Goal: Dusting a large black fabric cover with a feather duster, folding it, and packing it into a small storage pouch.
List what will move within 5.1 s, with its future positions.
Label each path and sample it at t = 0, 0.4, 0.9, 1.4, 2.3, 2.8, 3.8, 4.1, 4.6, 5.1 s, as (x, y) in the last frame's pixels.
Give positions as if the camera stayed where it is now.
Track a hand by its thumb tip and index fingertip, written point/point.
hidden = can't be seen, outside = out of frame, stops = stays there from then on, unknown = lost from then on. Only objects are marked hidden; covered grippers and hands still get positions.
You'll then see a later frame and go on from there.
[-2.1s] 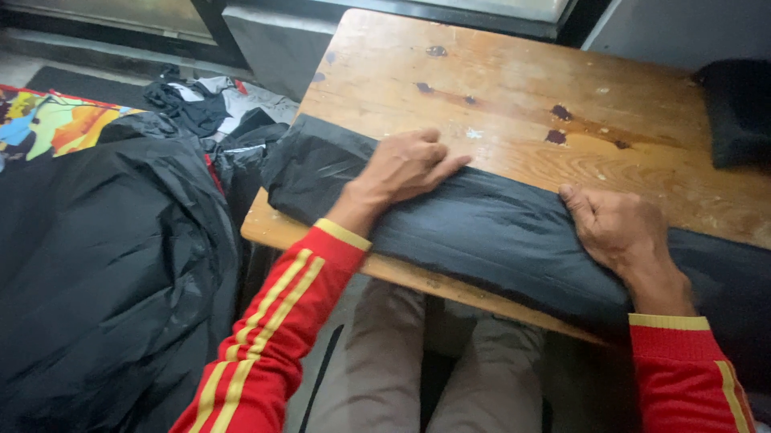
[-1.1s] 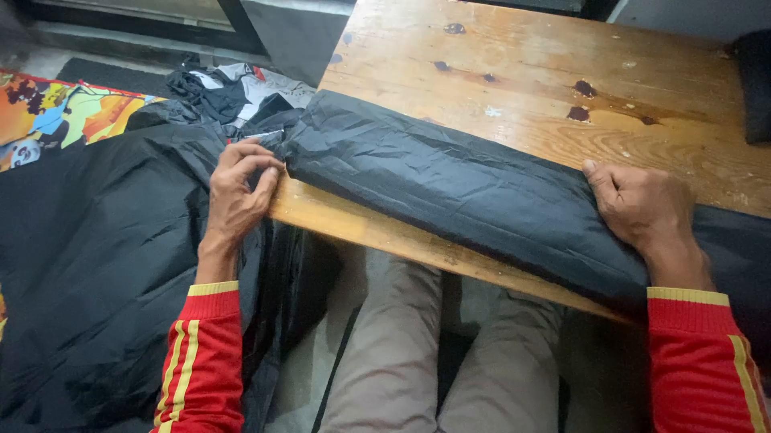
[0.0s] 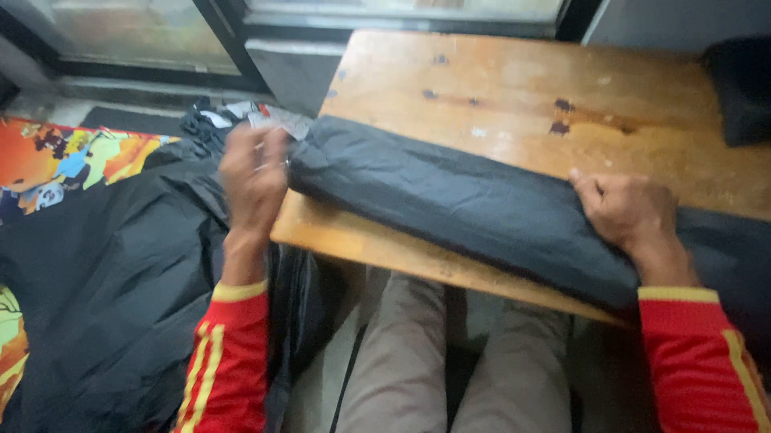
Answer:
folded black fabric cover with red stripe: (566, 235) (574, 241) (561, 240) (589, 248) (576, 226) (557, 231) (560, 228) (542, 222) (549, 225) (550, 227)
left hand: (280, 137)/(284, 135) (461, 143)/(440, 155) (445, 151)/(431, 161) (447, 152)/(428, 165) (443, 134)/(416, 154) (440, 136)/(411, 158) (437, 141)/(409, 155) (435, 139)/(407, 154) (373, 127)/(352, 141) (343, 114)/(326, 125)
right hand: (576, 177)/(588, 197) (577, 169)/(601, 205) (584, 168)/(608, 206) (585, 172)/(603, 205) (610, 151)/(618, 191) (671, 171)/(692, 215) (443, 225)/(471, 181) (588, 203)/(611, 177) (672, 215)/(695, 184) (670, 214)/(693, 183)

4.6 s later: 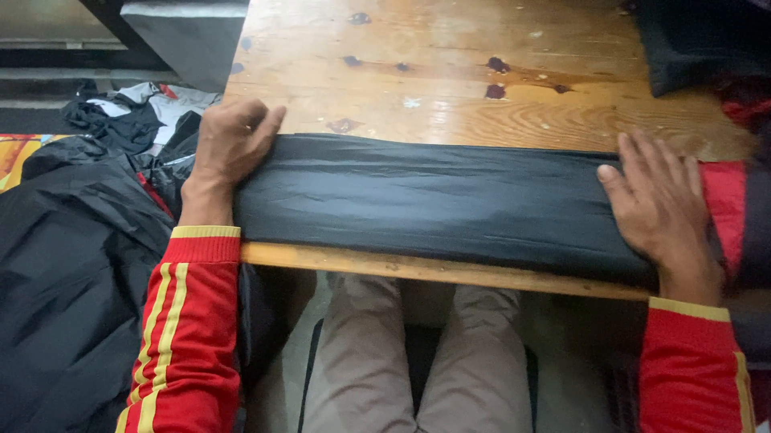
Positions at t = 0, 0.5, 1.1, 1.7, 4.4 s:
folded black fabric cover with red stripe: (488, 204) (490, 207) (483, 208) (468, 212) hidden
left hand: (286, 110)/(263, 129) (247, 98)/(229, 113) (388, 192)/(386, 150) (323, 180)/(298, 132) unknown
right hand: (606, 172)/(625, 136) (604, 172)/(623, 136) (608, 170)/(625, 136) (568, 164)/(615, 117) (449, 369)/(449, 351)

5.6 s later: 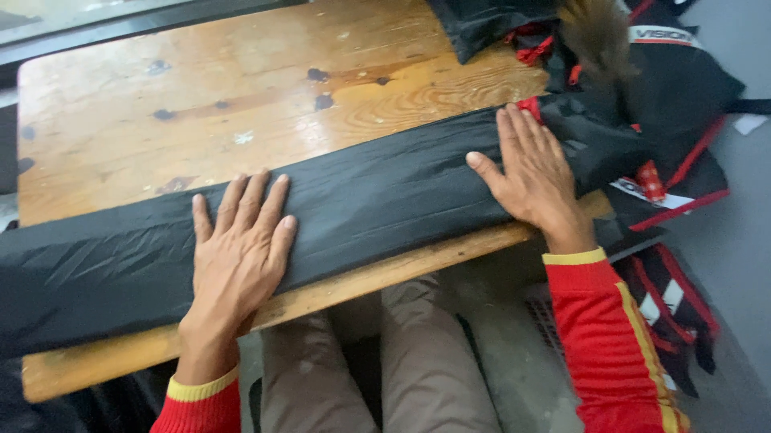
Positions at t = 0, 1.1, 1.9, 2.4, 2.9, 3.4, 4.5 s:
folded black fabric cover with red stripe: (331, 210) (327, 211) (319, 214) (297, 224) (324, 209) stops
left hand: (292, 222)/(285, 183) (95, 226)/(69, 209) (258, 162)/(252, 170) (261, 167)/(246, 166) (263, 160)/(252, 175) stops
right hand: (470, 157)/(501, 115) (379, 174)/(379, 127) (377, 160)/(379, 125) (279, 252)/(264, 180) (442, 147)/(454, 105) (288, 249)/(289, 180) (432, 144)/(438, 109)

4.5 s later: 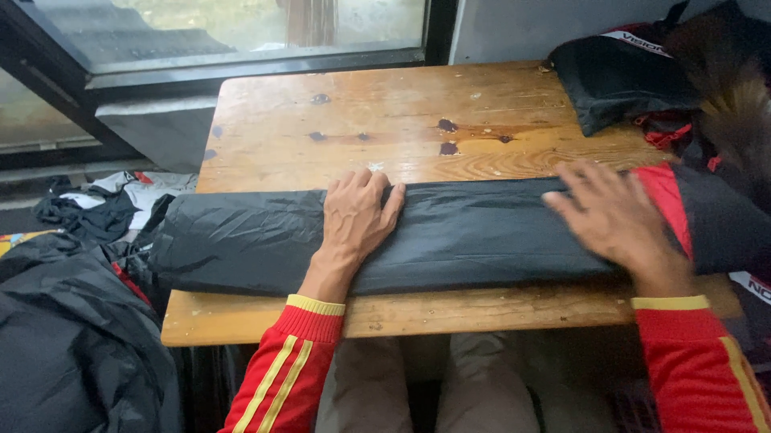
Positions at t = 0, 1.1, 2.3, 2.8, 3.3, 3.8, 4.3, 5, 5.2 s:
left hand: (402, 187)/(381, 193) (390, 194)/(388, 188) (386, 198)/(384, 194) (381, 204)/(383, 198) (391, 199)/(382, 195) (396, 196)/(383, 194) (380, 196)/(367, 197) (363, 199)/(361, 195) (360, 198)/(353, 200)
right hand: (551, 201)/(559, 170) (509, 186)/(520, 174) (510, 194)/(527, 187) (506, 193)/(529, 170) (402, 256)/(414, 200) (520, 198)/(540, 169) (504, 206)/(528, 180) (406, 237)/(408, 194) (504, 211)/(513, 173)

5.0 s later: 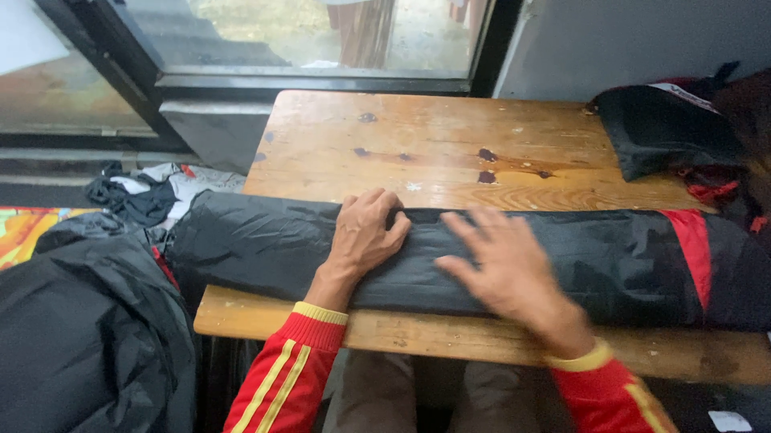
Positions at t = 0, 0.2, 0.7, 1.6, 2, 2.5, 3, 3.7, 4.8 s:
folded black fabric cover with red stripe: (470, 261) (471, 260) (476, 262) (474, 260) (473, 256) (482, 255) (477, 252) (476, 258) (485, 266)
left hand: (401, 215)/(399, 211) (398, 213)/(391, 214) (402, 212)/(402, 209) (408, 212)/(405, 208) (404, 210)/(398, 212) (403, 212)/(400, 211) (357, 196)/(342, 206) (291, 244)/(294, 209) (254, 278)/(270, 256)
right hand: (441, 257)/(446, 215) (539, 244)/(550, 208) (460, 219)/(463, 186) (400, 267)/(413, 207) (532, 217)/(538, 192) (430, 248)/(437, 203) (580, 224)/(593, 194) (591, 236)/(590, 201) (645, 318)/(631, 304)

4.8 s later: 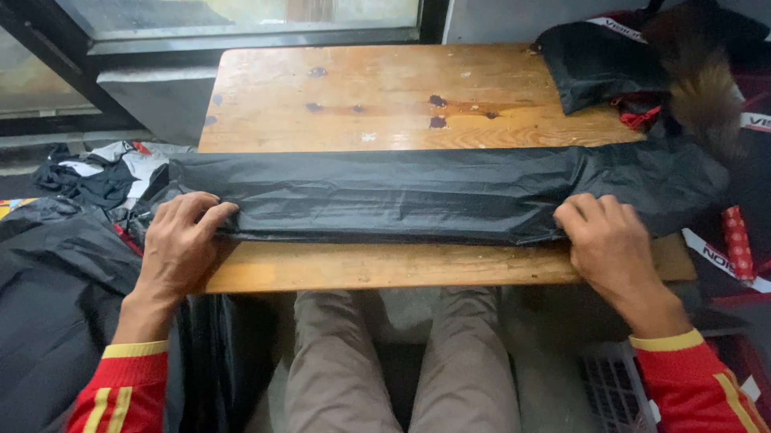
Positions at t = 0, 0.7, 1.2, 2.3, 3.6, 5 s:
folded black fabric cover with red stripe: (434, 197) (425, 210) (368, 218) (439, 181) (473, 188) (485, 193)
left hand: (219, 232)/(231, 209) (171, 222)/(165, 239) (306, 158)/(320, 134) (349, 242)/(348, 207) (433, 131)/(464, 163) (470, 265)/(440, 195)
right hand: (575, 228)/(564, 218) (366, 238)/(399, 180) (357, 248)/(357, 207) (445, 197)/(445, 198) (510, 146)/(523, 147) (521, 156)/(543, 146)

